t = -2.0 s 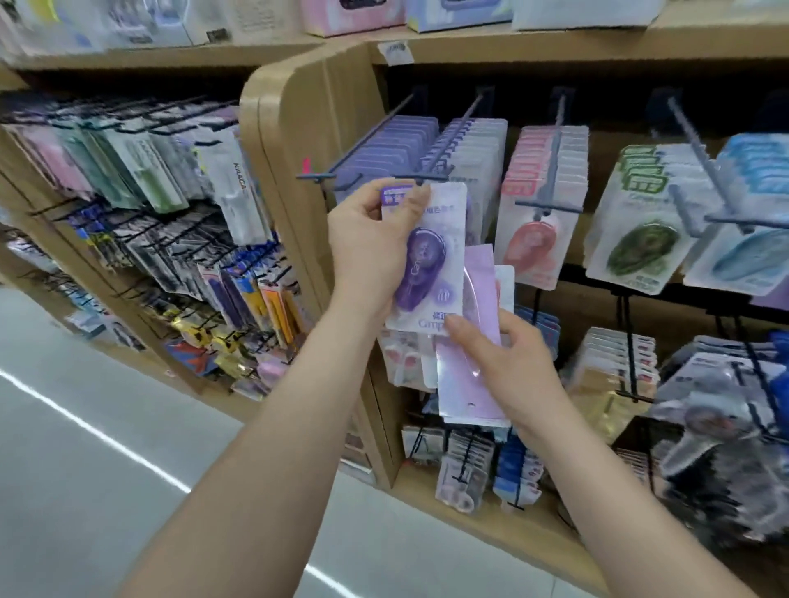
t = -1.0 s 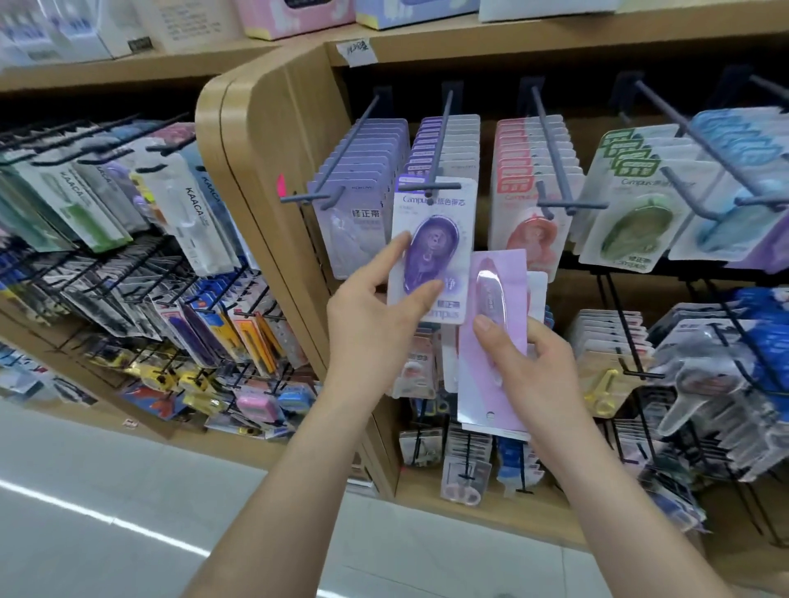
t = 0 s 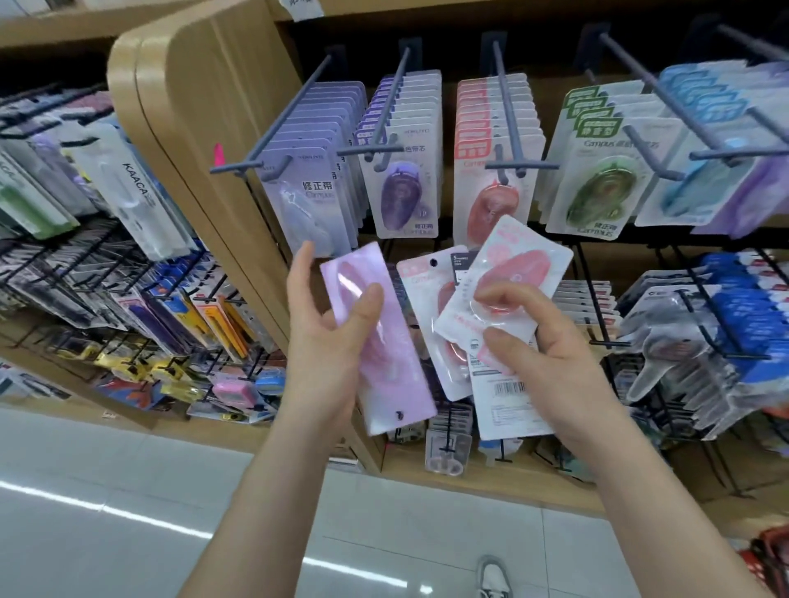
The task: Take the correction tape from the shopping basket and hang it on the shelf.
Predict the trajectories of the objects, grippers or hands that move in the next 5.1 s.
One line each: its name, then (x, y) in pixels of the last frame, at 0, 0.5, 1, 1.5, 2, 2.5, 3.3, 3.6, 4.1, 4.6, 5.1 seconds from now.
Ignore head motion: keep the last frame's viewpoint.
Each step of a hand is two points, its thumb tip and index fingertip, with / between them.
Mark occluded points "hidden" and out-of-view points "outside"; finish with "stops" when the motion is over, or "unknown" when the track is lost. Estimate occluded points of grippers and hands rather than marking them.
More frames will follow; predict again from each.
pink Campus correction tape on white card: (505, 284) (465, 299) (439, 298) (451, 378) (514, 293) (513, 257) (511, 215) (511, 215) (511, 215) (511, 215) hidden
pink Campus correction tape on white card: (438, 321) (413, 307) (450, 391) (449, 315) (501, 386) (488, 358) (515, 298) (548, 315) (541, 359) (518, 354) (488, 270)
correction tape on long pink-lilac card: (378, 339) (381, 368) (394, 365) (369, 331) (423, 282) (432, 297) (400, 309) (424, 323) (490, 380) (473, 391) (553, 345)
correction tape on long violet card: (505, 376) (488, 393) (499, 386) (536, 381) (558, 373) (542, 361) (548, 320) (592, 351) (609, 390) (566, 448) (600, 391)
left hand: (383, 282)/(334, 243) (456, 329)/(423, 325) (411, 324)/(418, 343) (417, 330)/(402, 352) (464, 227)/(468, 239) (469, 238)/(479, 243) (408, 273)/(437, 256) (466, 299)/(477, 292) (522, 321)/(523, 351) (484, 310)/(504, 307) (451, 228)/(461, 254)
right hand: (483, 336)/(470, 308) (454, 355)/(515, 232) (463, 346)/(463, 290) (485, 361)/(472, 355) (530, 330)/(512, 338) (520, 292)/(503, 306) (531, 286)/(514, 290) (571, 332)/(672, 241) (590, 362)/(667, 285) (521, 370)/(504, 390) (564, 356)/(555, 378)

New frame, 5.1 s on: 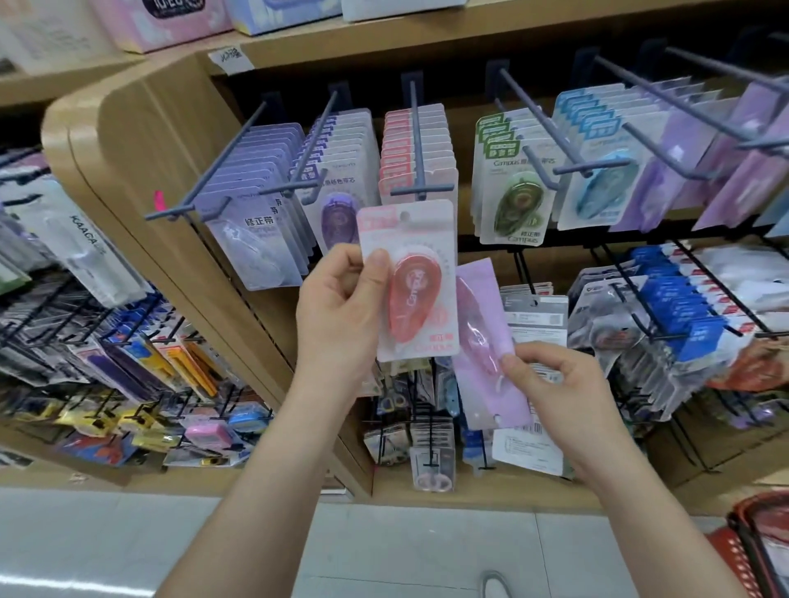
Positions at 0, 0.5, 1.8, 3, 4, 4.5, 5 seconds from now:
pink Campus correction tape on white card: (413, 284) (420, 260) (425, 232) stops
correction tape on long pink-lilac card: (488, 345) (502, 329) (446, 393) (401, 341) (479, 423) (692, 372) outside
correction tape on long violet card: (533, 382) (550, 370) (465, 331) (454, 339) (527, 335) (722, 409) outside
left hand: (377, 250)/(388, 271) (392, 223)/(396, 254) (477, 298)/(474, 291) (340, 284)/(326, 262) (525, 374)/(527, 367) (664, 287)/(689, 299) outside
right hand: (500, 355)/(492, 376) (520, 343)/(512, 360) (465, 350)/(453, 295) (446, 391)/(443, 396) (541, 351)/(515, 390) (653, 436)/(654, 444) outside

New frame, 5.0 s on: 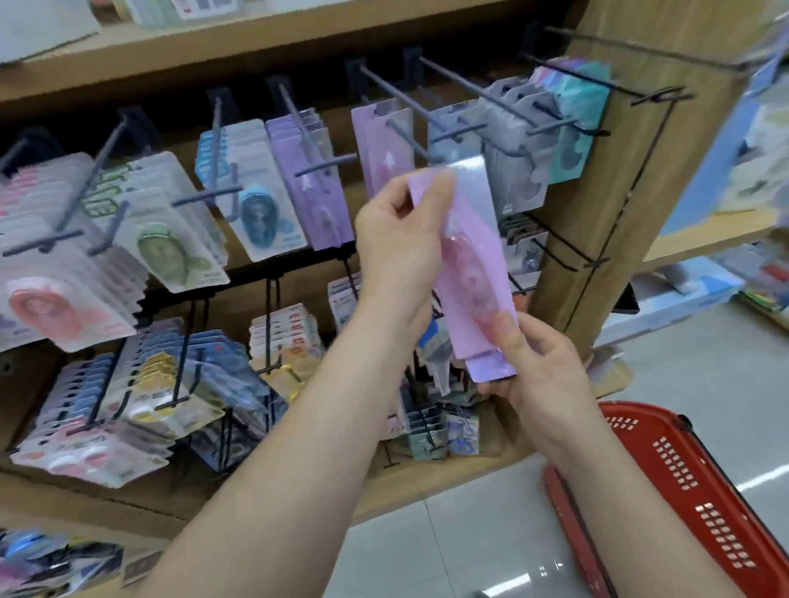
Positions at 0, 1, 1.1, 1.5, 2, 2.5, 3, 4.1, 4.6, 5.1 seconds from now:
correction tape on long pink-lilac card: (466, 261) (441, 230) (429, 224) (395, 187) (396, 175) (396, 175) (396, 175) (396, 175) (396, 175) hidden
correction tape on long violet card: (487, 345) (473, 312) (482, 287) (496, 270) (449, 282) (365, 258) (355, 255) (316, 221) (332, 232) hidden
left hand: (444, 182)/(455, 186) (451, 241)/(414, 174) (438, 227)/(405, 176) (404, 203)/(378, 164) (421, 226)/(427, 226) (331, 185)/(331, 186) (334, 180)/(322, 175) (325, 245)/(319, 237) (456, 360)/(474, 357) (668, 473)/(690, 477)
right hand: (490, 309)/(463, 323) (471, 272)/(439, 287) (474, 287)/(460, 288) (503, 309)/(505, 274) (477, 335)/(460, 304) (405, 304)/(404, 320) (390, 303)/(390, 322) (385, 322)/(398, 292) (566, 411)/(553, 396) outside

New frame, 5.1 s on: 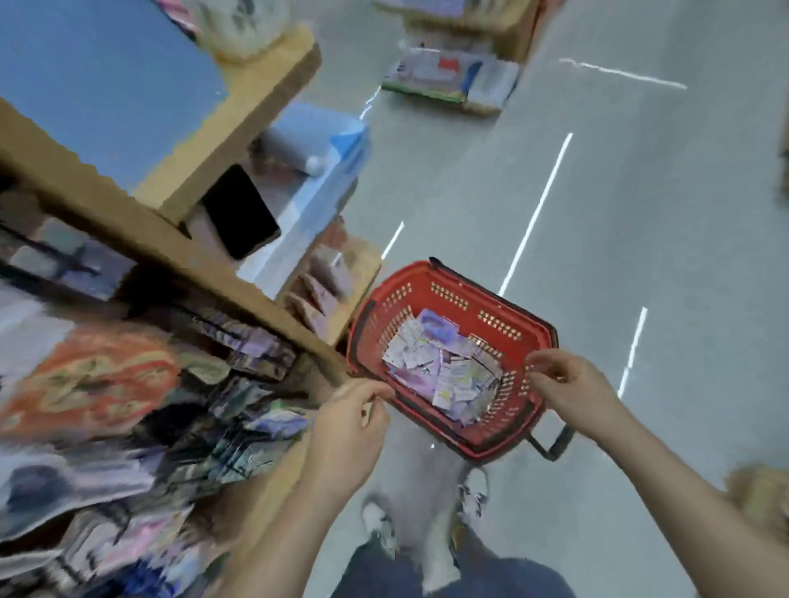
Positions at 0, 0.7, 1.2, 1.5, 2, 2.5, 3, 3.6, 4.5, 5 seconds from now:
blue correction tape box: (440, 328) (440, 328) (439, 327) (455, 334) (461, 361) (465, 358) (470, 353) (480, 353) (486, 271) (464, 225)
purple Campus correction tape on white card: hidden hidden hidden (410, 338) (449, 351) (450, 357) (455, 361) (462, 361) (489, 315) (475, 282)
green Campus correction tape on white card: hidden hidden hidden (448, 350) (443, 378) (439, 382) (452, 385) (455, 384) (465, 364) (468, 361)
pink Campus correction tape on white card: hidden hidden hidden hidden hidden hidden (429, 349) (437, 352) (462, 318) (436, 316)
purple Campus correction tape on white card: hidden hidden hidden hidden hidden (459, 335) (454, 338) (464, 333) (458, 276) (419, 246)
left hand: (375, 405)/(393, 394) (424, 348)/(415, 332) (406, 345)/(409, 331) (415, 348)/(412, 350) (450, 352)/(446, 344) (451, 358)/(452, 359) (436, 345)/(431, 332) (425, 342)/(436, 342) (458, 287)/(466, 296) (449, 273)/(416, 283)
right hand: (524, 374)/(515, 362) (459, 353)/(465, 337) (447, 352)/(445, 324) (456, 346)/(462, 340) (447, 370)/(452, 360) (452, 347)/(459, 347) (452, 356)/(460, 350) (461, 358)/(469, 347) (487, 302)/(475, 302) (463, 261)/(454, 258)

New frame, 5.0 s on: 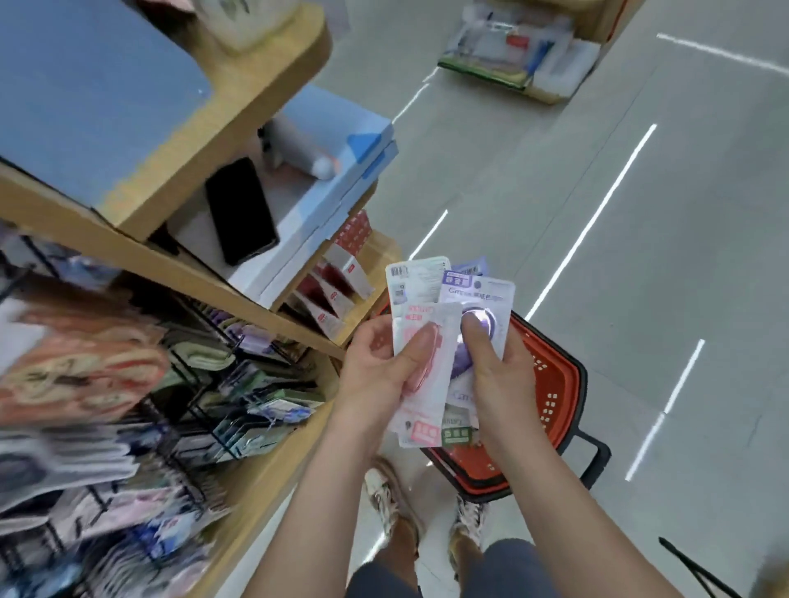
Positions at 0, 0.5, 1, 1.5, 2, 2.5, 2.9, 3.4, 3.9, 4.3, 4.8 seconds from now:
blue correction tape box: (471, 271) (246, 349) outside hidden outside outside outside outside outside outside outside
purple Campus correction tape on white card: (475, 339) (346, 417) outside outside outside outside outside outside outside outside hidden
green Campus correction tape on white card: (449, 432) (280, 546) outside outside outside outside outside outside outside outside hidden
pink Campus correction tape on white card: (423, 370) (245, 461) outside outside outside outside outside outside outside outside hidden
purple Campus correction tape on white card: (417, 286) (224, 362) outside outside hidden hidden hidden hidden hidden hidden hidden
left hand: (443, 328)/(412, 323) (251, 410)/(263, 408) outside outside unknown
right hand: (464, 313)/(456, 306) (327, 393)/(333, 317) outside/(72, 580) unknown

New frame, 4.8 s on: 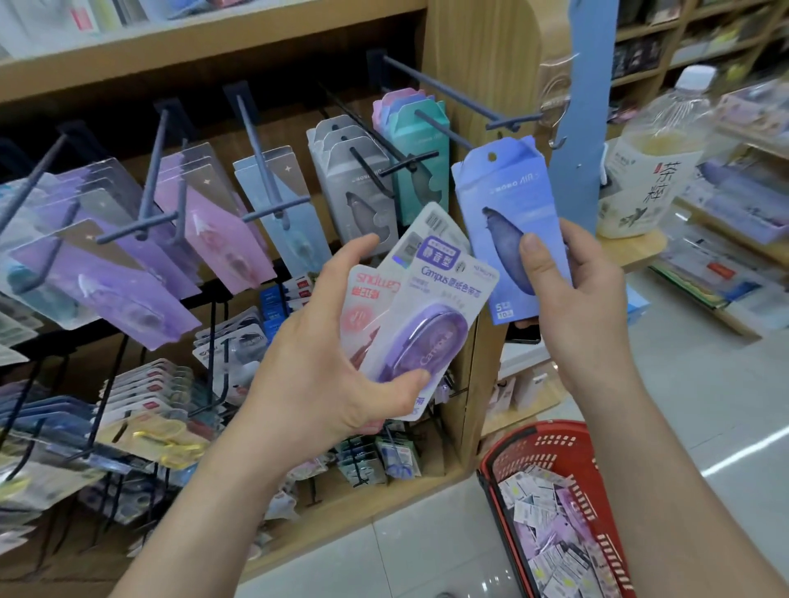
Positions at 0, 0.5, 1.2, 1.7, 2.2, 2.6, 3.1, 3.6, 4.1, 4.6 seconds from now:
blue correction tape box: (512, 231) (511, 227) (480, 213) (429, 174) stops
purple Campus correction tape on white card: (427, 327) (429, 327) (441, 318) (421, 324) (404, 318) (388, 327) (413, 341) (363, 360) (336, 350) (211, 393)
green Campus correction tape on white card: hidden hidden hidden (379, 441) (422, 445) (404, 461) (439, 466) (402, 489) (372, 481) (264, 528)
pink Campus correction tape on white card: (367, 327) (369, 332) (378, 325) (371, 356) (416, 411) (401, 423) (424, 415) (389, 450) (360, 463) (258, 490)
purple Campus correction tape on white card: (425, 234) (434, 221) (444, 207) (410, 226) (387, 252) (328, 278) (286, 322) (329, 388) (293, 395) (161, 453)
left hand: (428, 385)/(389, 238) (432, 380)/(404, 266) (440, 362)/(411, 254) (432, 355)/(394, 272) (406, 318)/(389, 288) (351, 312)/(368, 310) (285, 357)/(220, 288) (273, 375)/(310, 350) (245, 344)/(260, 348) (87, 412)/(98, 397)
right hand: (528, 230)/(518, 219) (526, 242)/(532, 219) (499, 225)/(485, 230) (452, 233)/(447, 245) (418, 331)/(413, 294) (391, 361)/(397, 322) (418, 369)/(421, 312) (363, 391)/(356, 365) (328, 424)/(327, 371) (222, 412)/(223, 399)

